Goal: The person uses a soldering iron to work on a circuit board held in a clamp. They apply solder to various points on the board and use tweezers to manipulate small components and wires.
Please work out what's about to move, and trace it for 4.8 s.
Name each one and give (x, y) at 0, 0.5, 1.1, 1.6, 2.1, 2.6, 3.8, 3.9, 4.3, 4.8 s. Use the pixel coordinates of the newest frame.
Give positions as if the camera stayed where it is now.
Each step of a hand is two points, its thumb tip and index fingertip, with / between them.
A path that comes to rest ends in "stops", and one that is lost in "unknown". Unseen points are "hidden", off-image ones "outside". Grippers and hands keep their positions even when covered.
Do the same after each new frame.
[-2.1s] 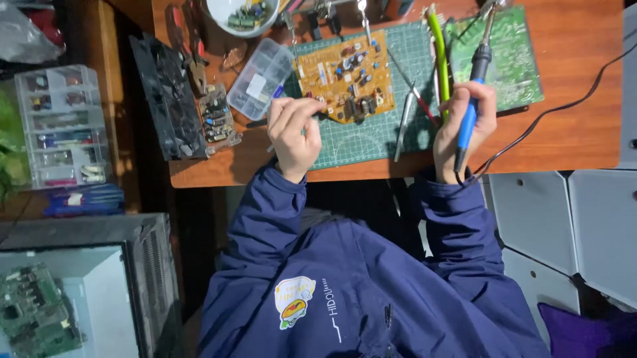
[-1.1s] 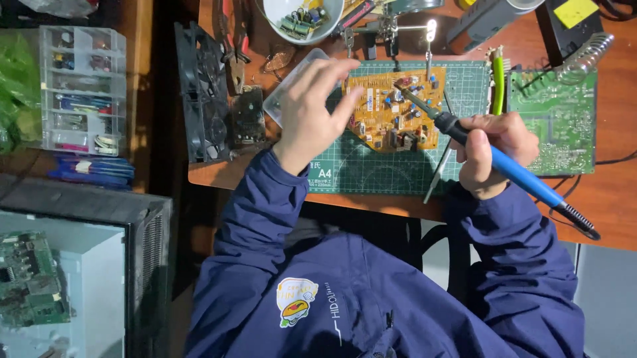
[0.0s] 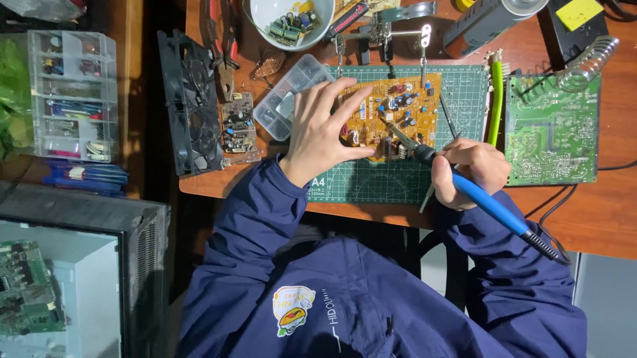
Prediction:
blue-handled soldering iron: (459, 181) (458, 180) (447, 179) (447, 177) (447, 177) (449, 177) (448, 178) (447, 176) (452, 180) (446, 178)

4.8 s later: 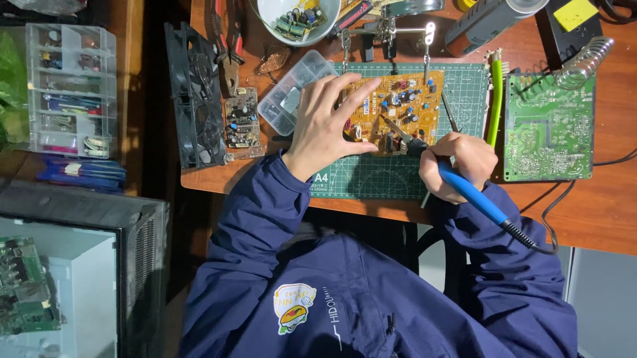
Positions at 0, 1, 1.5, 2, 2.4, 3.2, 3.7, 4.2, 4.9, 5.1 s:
blue-handled soldering iron: (447, 173) (468, 154) (464, 175) (444, 178) stops
right hand: (427, 149)/(432, 160) (440, 142)/(444, 141) (442, 155)/(448, 156) (423, 153)/(429, 158) stops

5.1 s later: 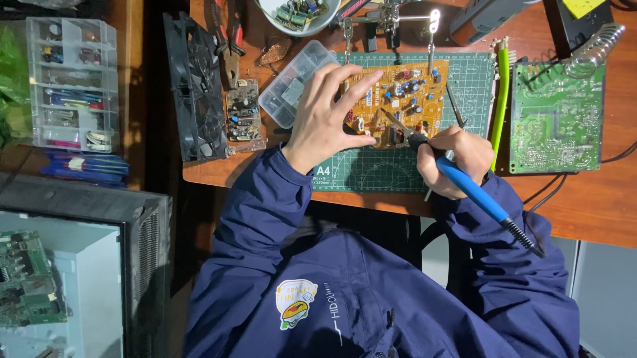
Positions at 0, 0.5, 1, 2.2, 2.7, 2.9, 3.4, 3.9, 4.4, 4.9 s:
blue-handled soldering iron: (448, 168) (445, 168) (446, 167) (447, 174) (439, 171) (439, 172) (438, 173) (443, 179) (438, 177) (438, 176)
right hand: (423, 142)/(432, 149) (422, 142)/(429, 148) (421, 143)/(430, 148) (423, 150)/(431, 155) (418, 147)/(425, 156) (417, 148)/(425, 156) (414, 151)/(423, 156) (417, 155)/(424, 162) stops

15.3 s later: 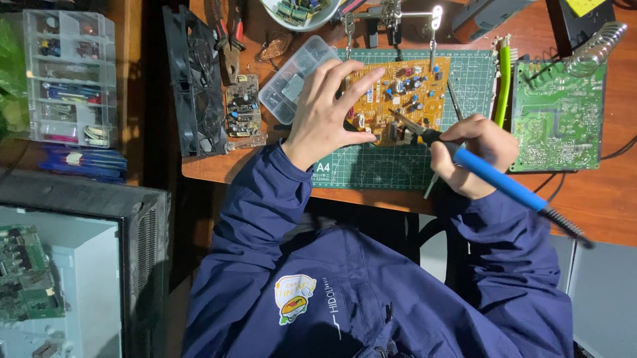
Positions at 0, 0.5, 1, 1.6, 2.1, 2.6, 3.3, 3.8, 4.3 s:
blue-handled soldering iron: (470, 160) (461, 160) (453, 163) (450, 164) (453, 163) (454, 163) (454, 163) (459, 161) (466, 159)
right hand: (436, 141)/(448, 137) (428, 148)/(431, 138) (420, 148)/(425, 141) (418, 149)/(424, 142) (421, 147)/(427, 141) (423, 147)/(427, 142) (423, 146)/(427, 140) (431, 145)/(437, 139) (438, 138)/(444, 134)

